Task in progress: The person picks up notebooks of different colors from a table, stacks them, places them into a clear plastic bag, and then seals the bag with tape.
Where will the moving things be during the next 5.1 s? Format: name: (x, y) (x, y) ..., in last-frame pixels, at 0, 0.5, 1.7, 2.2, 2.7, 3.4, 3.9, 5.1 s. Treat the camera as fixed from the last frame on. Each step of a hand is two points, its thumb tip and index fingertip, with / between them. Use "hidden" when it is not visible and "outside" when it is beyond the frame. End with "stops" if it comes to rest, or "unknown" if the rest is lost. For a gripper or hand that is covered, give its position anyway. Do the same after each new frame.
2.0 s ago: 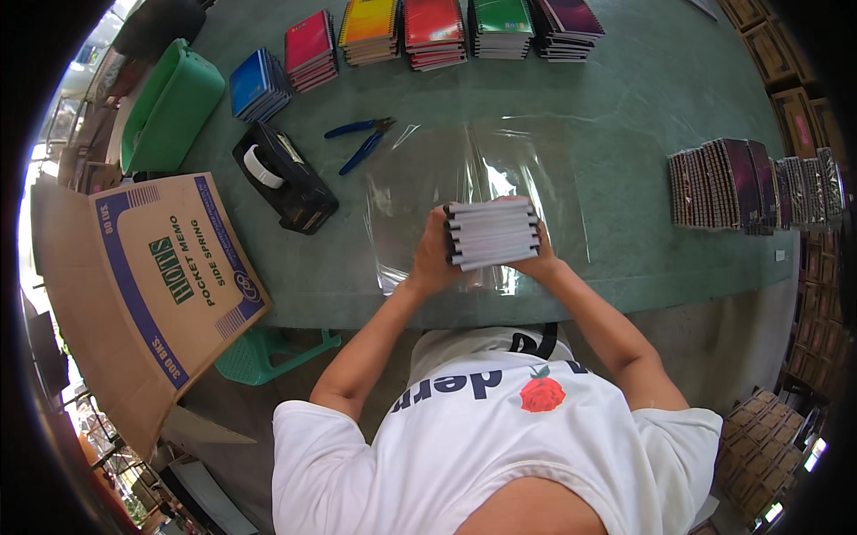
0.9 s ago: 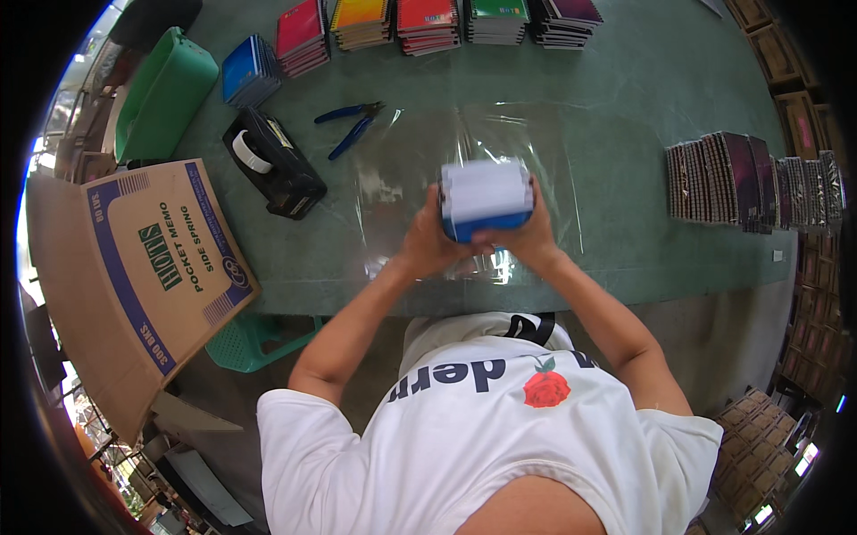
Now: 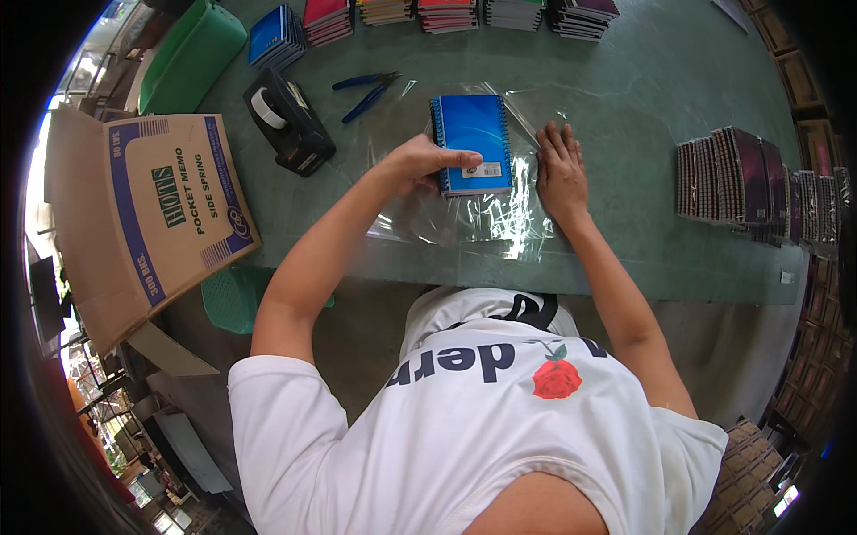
left hand: (480, 159)/(465, 153) (460, 157)/(429, 140) (539, 217)/(523, 216) (455, 124)/(424, 103) (490, 91)/(498, 85) (410, 122)/(404, 114) (474, 165)/(464, 165) (286, 137)/(291, 148)
right hand: (544, 153)/(545, 129) (569, 207)/(574, 209) (565, 168)/(565, 144) (474, 182)/(470, 152) (467, 185)/(467, 152) (465, 186)/(461, 129) (465, 186)/(457, 128) (489, 159)/(484, 148)

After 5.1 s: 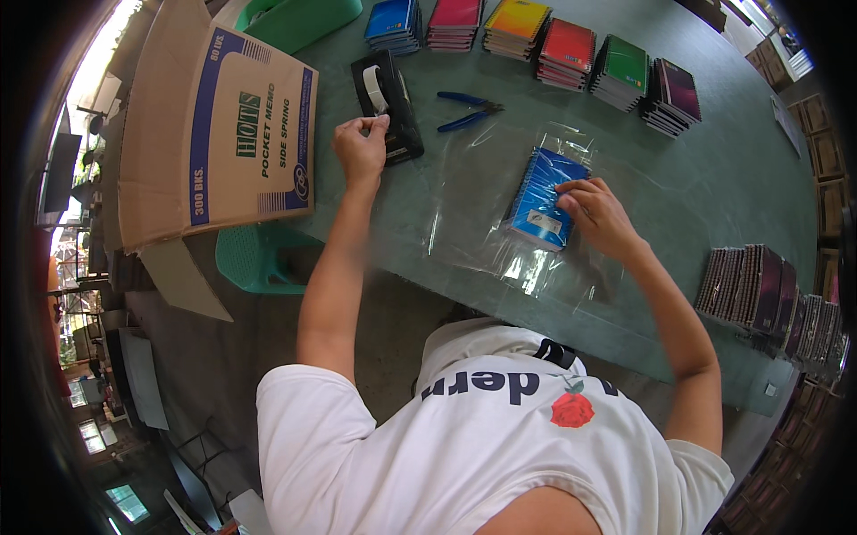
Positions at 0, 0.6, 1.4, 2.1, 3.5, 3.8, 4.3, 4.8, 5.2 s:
stack of spiral notebooks: (546, 198) (546, 198) (573, 215) (568, 207) stops
clear plastic wrapping sheet: (544, 203) (547, 207) (573, 215) (578, 206) stops
left hand: (383, 120)/(382, 133) (559, 191)/(545, 178) (555, 243)/(571, 178) (522, 222)/(519, 185) (564, 201)/(572, 175) (549, 223)/(563, 205) (380, 106)/(382, 123) (486, 169)/(483, 196) (554, 226)/(535, 238)
right hand: (562, 213)/(560, 202) (550, 215)/(571, 154) (551, 243)/(593, 190) (619, 257)/(636, 237) (582, 206)/(587, 183) (580, 241)/(573, 220) (579, 243)/(572, 223) (578, 250)/(572, 223) (580, 218)/(587, 177)

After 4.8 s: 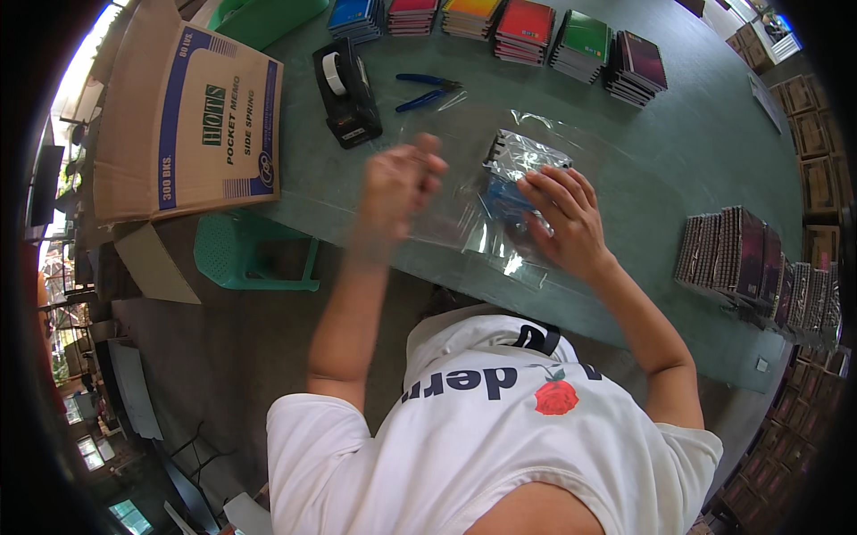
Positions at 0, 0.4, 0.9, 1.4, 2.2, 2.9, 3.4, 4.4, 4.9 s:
stack of spiral notebooks: (522, 171) (524, 168) (537, 151) (527, 160) (517, 163) stops
clear plastic wrapping sheet: (522, 169) (526, 168) (531, 147) (531, 152) (518, 160) (522, 161) (522, 155) (516, 158) (512, 167)
left hand: (433, 136)/(433, 165) (510, 193)/(494, 207) (544, 215)/(543, 190) (526, 121)/(521, 108) (498, 145)/(510, 144) (505, 120)/(520, 110) (527, 168)/(522, 120) (501, 193)/(512, 178) (333, 89)/(337, 105)
right hand: (537, 215)/(526, 186) (534, 180)/(538, 138) (558, 180)/(561, 102) (584, 138)/(568, 120) (542, 193)/(532, 161) (532, 191)/(528, 175) (528, 181)/(534, 169) (524, 176)/(504, 144) (527, 178)/(504, 145)

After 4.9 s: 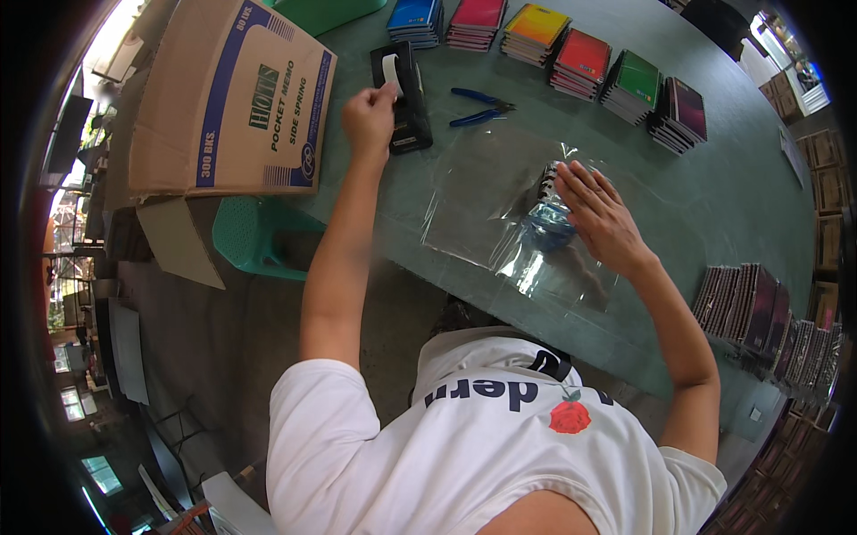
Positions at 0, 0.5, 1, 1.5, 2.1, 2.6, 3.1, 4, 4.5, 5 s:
stack of spiral notebooks: (562, 201) (562, 201) (562, 198) (738, 257) (796, 328) (790, 352) hidden hidden hidden hidden
clear plastic wrapping sheet: (560, 201) (562, 198) (565, 198) (741, 259) (797, 328) (790, 352) hidden hidden hidden hidden
blue spiral notebook: (412, 12) (412, 12) (412, 12) (412, 12) (412, 12) (412, 12) (425, 11) (550, 120) (561, 135) (577, 135)
pink spiral notebook: (478, 13) (478, 13) (478, 13) (478, 13) (478, 13) (478, 13) (478, 13) (484, 6) (568, 145) (561, 139)
left hand: (391, 92)/(391, 109) (539, 200)/(533, 221) (556, 216)/(547, 162) (675, 323)/(732, 312) (624, 272)/(645, 260) (582, 155)/(593, 140) (448, 26)/(422, 14) (475, 6)/(481, 4) (542, 62)/(541, 36) (557, 114)/(552, 100)
right hand: (572, 214)/(556, 178) (573, 217)/(559, 169) (575, 185)/(573, 169) (757, 312)/(750, 298) (773, 328)/(798, 334) (783, 359)/(801, 347) (796, 233)/(804, 213) (565, 105)/(553, 108) (575, 130)/(571, 127) (602, 135)/(569, 126)

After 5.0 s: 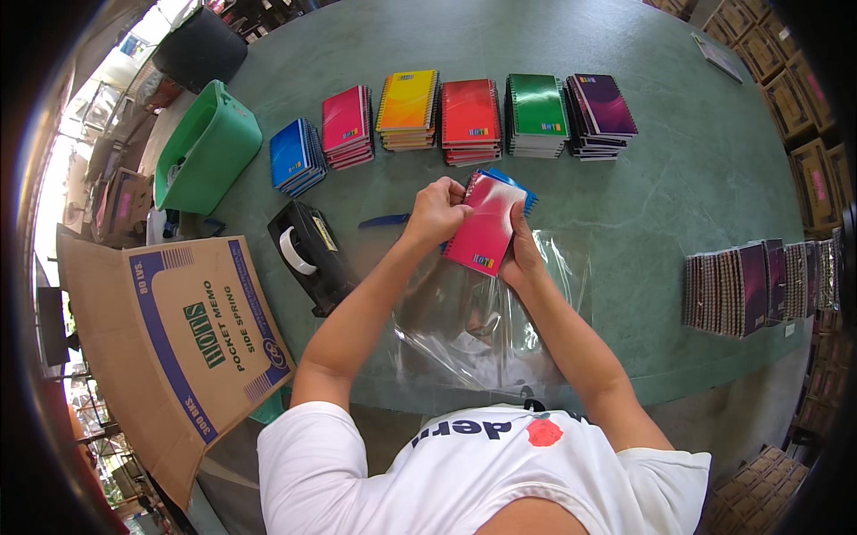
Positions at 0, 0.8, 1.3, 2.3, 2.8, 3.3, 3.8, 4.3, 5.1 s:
blue spiral notebook: (501, 207) (528, 223) (559, 219) (511, 211) (520, 195) hidden hidden hidden hidden
pink spiral notebook: (486, 223) (487, 256) (577, 232) (526, 242) (532, 232) hidden hidden hidden hidden
green spiral notebook: (537, 106) (537, 106) (542, 104) (529, 193) (583, 168) (579, 169) (574, 207) (569, 243) (557, 236)
yellow spiral notebook: (407, 100) (407, 100) (407, 100) (408, 96) (560, 191) (563, 188) (549, 235) stops
yellow spiral notebook: hidden hidden hidden hidden (413, 99) (409, 98) (565, 192) (411, 309) (457, 248)
left hand: (470, 204)/(460, 187) (508, 229)/(514, 221) (543, 134)/(541, 117) (428, 113)/(414, 104) (518, 167)/(509, 128) (424, 127)/(432, 107) (500, 174)/(533, 176) (486, 215)/(509, 196) (471, 247)/(467, 233)
right hand: (525, 201)/(489, 201) (547, 201)/(516, 200) (596, 209)/(575, 206) (566, 197)/(543, 192) (559, 198)/(558, 171) (561, 182)/(554, 175) (592, 186)/(545, 197) (565, 221)/(545, 215) (559, 220)/(542, 211)

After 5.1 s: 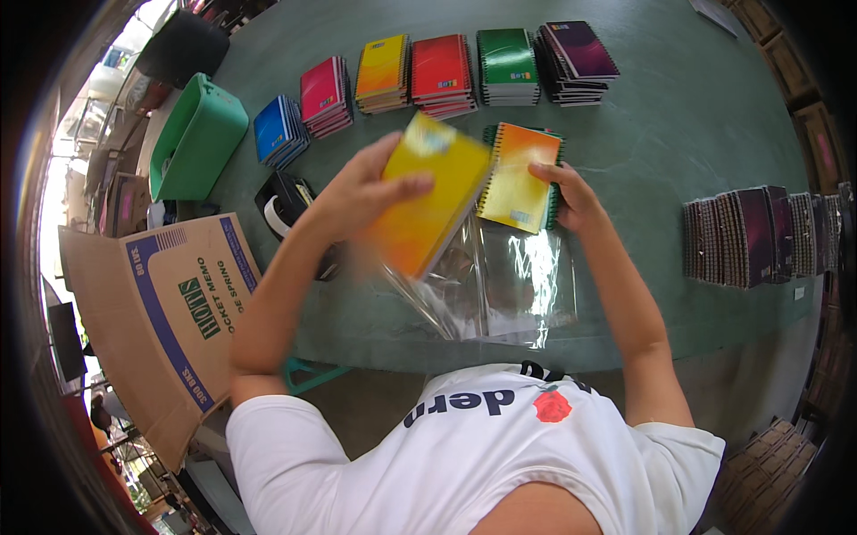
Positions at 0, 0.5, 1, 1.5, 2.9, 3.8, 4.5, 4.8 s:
blue spiral notebook: hidden hidden hidden hidden (468, 305) hidden (477, 244) (474, 242)
yellow spiral notebook: (520, 178) (560, 177) hidden hidden hidden hidden hidden hidden
yellow spiral notebook: (422, 194) (575, 174) (597, 201) (618, 209) hidden hidden hidden hidden
red spiral notebook: (441, 67) (440, 67) (582, 161) (628, 192) hidden hidden hidden hidden
purple spiral notebook: (581, 51) (581, 51) (580, 49) (630, 150) hidden hidden hidden hidden
left hand: (436, 192)/(435, 181) (440, 90)/(438, 83) (592, 84)/(578, 76) (616, 151)/(625, 150) (467, 306)/(420, 260) (475, 307)/(458, 262) (486, 286)/(468, 254) (495, 292)/(468, 267)
right hand: (536, 165)/(521, 159) (587, 170)/(564, 161) (606, 179)/(588, 165) (648, 178)/(621, 167) (469, 334)/(477, 237) (488, 308)/(494, 257) (475, 256)/(510, 249) (476, 252)/(514, 256)

